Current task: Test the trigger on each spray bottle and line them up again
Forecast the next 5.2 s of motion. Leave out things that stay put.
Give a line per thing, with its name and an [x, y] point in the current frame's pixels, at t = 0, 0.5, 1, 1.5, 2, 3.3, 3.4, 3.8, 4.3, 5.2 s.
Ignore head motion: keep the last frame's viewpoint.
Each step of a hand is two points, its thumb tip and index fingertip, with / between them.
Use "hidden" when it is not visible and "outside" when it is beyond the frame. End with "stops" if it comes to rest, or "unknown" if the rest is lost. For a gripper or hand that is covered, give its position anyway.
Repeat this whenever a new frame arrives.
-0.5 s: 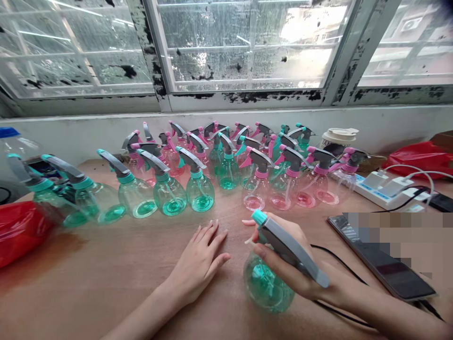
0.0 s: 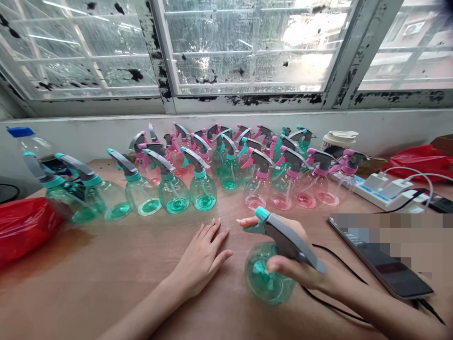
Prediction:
green spray bottle: [271, 259] [265, 268] [264, 267] [232, 218] [226, 192] [231, 182] stops
pink spray bottle: [257, 184] [257, 184] [257, 184] [257, 184] [257, 184] [258, 190] [259, 195] [250, 251] [254, 264] [271, 249]
left hand: [232, 252]/[229, 231] [233, 253]/[229, 232] [234, 255]/[229, 233] [209, 232]/[210, 228] [213, 236]/[213, 231] [213, 234]/[212, 224] [214, 235]/[212, 224] [250, 286]/[240, 237] [251, 299]/[246, 250] [243, 302]/[240, 236]
right hand: [266, 265]/[245, 226] [265, 276]/[253, 225] [278, 279]/[276, 244] [235, 221]/[246, 205] [227, 193]/[233, 181] [255, 188]/[266, 181] [254, 197]/[267, 189] [242, 260]/[253, 238] [235, 245]/[225, 224] [251, 226]/[256, 236]

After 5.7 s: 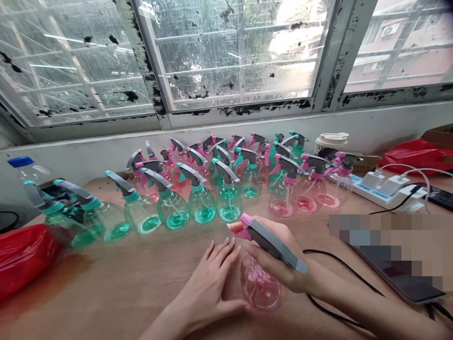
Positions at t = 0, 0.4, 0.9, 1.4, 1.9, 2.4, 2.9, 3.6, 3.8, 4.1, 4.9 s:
pink spray bottle: [261, 270] [262, 271] [261, 271] [259, 271] [259, 274] [261, 274] [264, 273] [264, 289] [266, 291] [263, 292] [263, 220]
left hand: [248, 313]/[242, 250] [250, 313]/[244, 249] [251, 314]/[245, 250] [252, 314]/[245, 252] [251, 308]/[246, 255] [252, 308]/[245, 256] [252, 305]/[244, 256] [251, 300]/[244, 255] [250, 298]/[242, 254] [250, 296]/[243, 255] [248, 290]/[244, 256]
right hand: [250, 249]/[236, 238] [247, 245]/[244, 247] [247, 249]/[236, 236] [249, 247]/[236, 236] [248, 249]/[243, 244] [248, 249]/[238, 233] [253, 243]/[253, 252] [246, 259]/[237, 232] [245, 265]/[241, 234] [258, 282]/[252, 235] [259, 213]/[266, 202]

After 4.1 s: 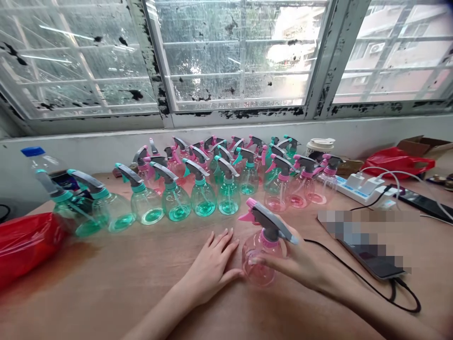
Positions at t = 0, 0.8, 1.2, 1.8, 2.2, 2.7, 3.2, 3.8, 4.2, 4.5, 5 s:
pink spray bottle: [261, 247] [260, 206] [253, 192] [259, 182] stops
pink spray bottle: [277, 186] [277, 186] [277, 186] [277, 186] [285, 180] [295, 190] [295, 219] [281, 224] [279, 219] [283, 212] [283, 211]
left hand: [247, 275]/[240, 243] [245, 271]/[241, 244] [245, 269]/[240, 243] [242, 265]/[240, 242] [237, 261]/[239, 240] [238, 261]/[240, 238] [236, 253]/[238, 237] [231, 245]/[233, 236] stops
right hand: [255, 255]/[251, 219] [256, 204]/[262, 196] [249, 190]/[255, 185] [258, 193]/[265, 187] [281, 185]/[290, 177] [280, 197]/[288, 188] [272, 242]/[271, 212] [266, 225]/[257, 210] [269, 225]/[255, 213] [257, 219]/[260, 215] [260, 225]/[253, 214]

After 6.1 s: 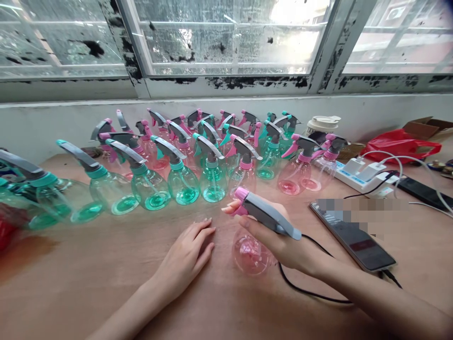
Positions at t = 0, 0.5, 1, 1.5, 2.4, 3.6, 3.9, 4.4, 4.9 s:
pink spray bottle: [253, 239] [254, 240] [253, 241] [254, 242] [255, 241] [255, 246] [250, 250] [262, 244] [279, 184]
right hand: [240, 221]/[231, 215] [241, 223]/[233, 220] [237, 220]/[239, 223] [240, 224]/[230, 219] [238, 223]/[230, 221] [233, 236]/[228, 204] [234, 252]/[236, 214] [269, 240]/[267, 221] [278, 177]/[283, 170]

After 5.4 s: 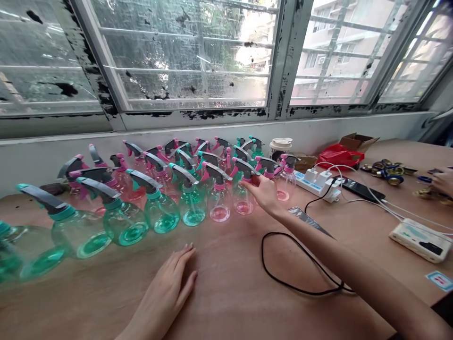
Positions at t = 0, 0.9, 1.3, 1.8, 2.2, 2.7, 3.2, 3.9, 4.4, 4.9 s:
pink spray bottle: [265, 171] [265, 171] [265, 171] [269, 183] [278, 185] [274, 204] [248, 252] [243, 253] stops
black smartphone with charging cable: [310, 223] [310, 223] [310, 223] [310, 223] [310, 223] [310, 223] [310, 223] [337, 236] [344, 233] [313, 245]
left hand: [193, 271]/[196, 253] [188, 270]/[192, 249] [189, 270]/[193, 250] [189, 269]/[191, 250] [191, 268]/[195, 250] [196, 266]/[198, 252] [250, 274]/[236, 238] [248, 274]/[233, 239] [245, 271]/[229, 239] [243, 272]/[226, 240]
right hand: [239, 179]/[243, 179] [244, 189]/[248, 180] [267, 180]/[269, 183] [261, 186]/[271, 177] [269, 189]/[279, 179] [266, 213]/[271, 196] [259, 274]/[260, 222] [335, 247]/[357, 237] [346, 242]/[373, 243] [314, 262]/[336, 257]

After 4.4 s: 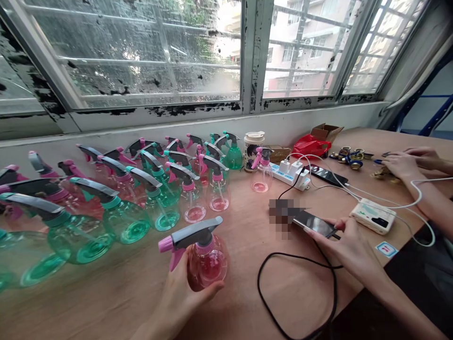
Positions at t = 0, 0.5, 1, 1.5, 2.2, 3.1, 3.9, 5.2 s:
pink spray bottle: [207, 257] [208, 257] [206, 258] [207, 256] [208, 257] [198, 268] [195, 255] [188, 252]
pale pink spray bottle: [261, 173] [261, 173] [261, 173] [261, 172] [265, 178] [254, 184] stops
black smartphone with charging cable: [309, 222] [282, 238] [310, 221] [303, 224] stops
left hand: [216, 274]/[201, 243] [215, 275]/[198, 244] [213, 275]/[197, 244] [214, 274]/[199, 246] [217, 279]/[206, 247] [181, 304]/[181, 258] unknown
right hand: [311, 230]/[334, 228] [284, 253]/[303, 245] [307, 234]/[326, 227] [264, 178]/[274, 168] [262, 188]/[278, 170] [199, 251]/[176, 240] [183, 234]/[193, 242] [177, 232]/[179, 238]

